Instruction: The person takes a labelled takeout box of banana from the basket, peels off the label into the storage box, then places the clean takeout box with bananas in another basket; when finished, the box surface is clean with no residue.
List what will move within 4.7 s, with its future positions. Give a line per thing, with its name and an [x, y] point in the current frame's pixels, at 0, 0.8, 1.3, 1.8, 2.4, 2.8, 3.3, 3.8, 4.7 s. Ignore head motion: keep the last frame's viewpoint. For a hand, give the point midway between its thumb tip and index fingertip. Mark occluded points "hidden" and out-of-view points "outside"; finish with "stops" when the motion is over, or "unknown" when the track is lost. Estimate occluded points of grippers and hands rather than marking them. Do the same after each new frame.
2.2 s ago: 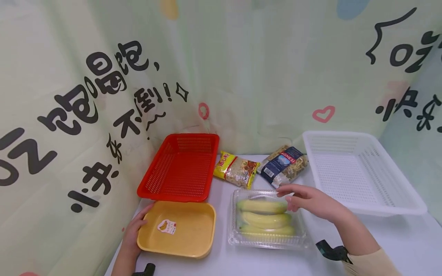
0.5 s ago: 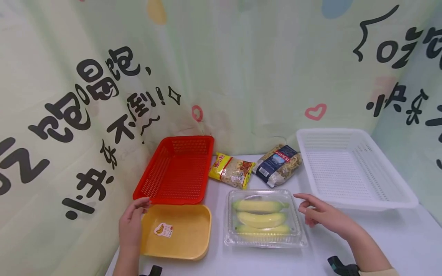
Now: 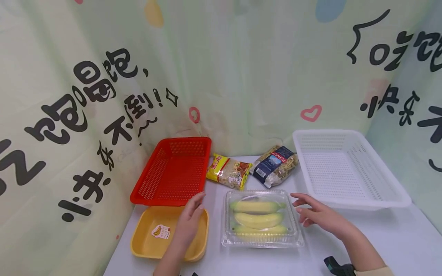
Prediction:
clear plastic takeout box of bananas: [261, 219] [261, 219] [261, 219] [260, 219] [261, 219] [260, 218] [258, 206] [254, 200] [249, 193]
left hand: [210, 197] [230, 197] [228, 198] [229, 198] [230, 197] [230, 196] [228, 185] [224, 180] [218, 181]
right hand: [296, 200] [293, 200] [292, 201] [292, 201] [292, 203] [292, 200] [291, 189] [289, 184] [284, 185]

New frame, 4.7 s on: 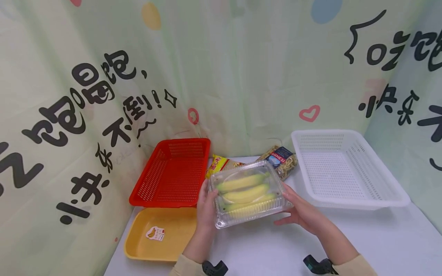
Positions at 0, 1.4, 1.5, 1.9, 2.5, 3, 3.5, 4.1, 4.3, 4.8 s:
clear plastic takeout box of bananas: [248, 194] [251, 193] [251, 193] [252, 192] [249, 181] [249, 183] [252, 185] [254, 186] [253, 187] [249, 186]
left hand: [217, 182] [225, 171] [226, 171] [227, 173] [224, 175] [227, 180] [232, 183] [230, 173] stops
right hand: [283, 185] [287, 182] [287, 182] [289, 178] [289, 178] [279, 180] [279, 179] [283, 179] [281, 180] [276, 177]

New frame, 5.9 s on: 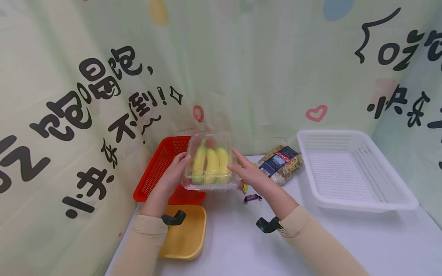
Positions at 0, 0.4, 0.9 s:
clear plastic takeout box of bananas: [211, 162] [194, 161] hidden
left hand: [196, 155] [185, 155] unknown
right hand: [236, 156] [218, 154] unknown

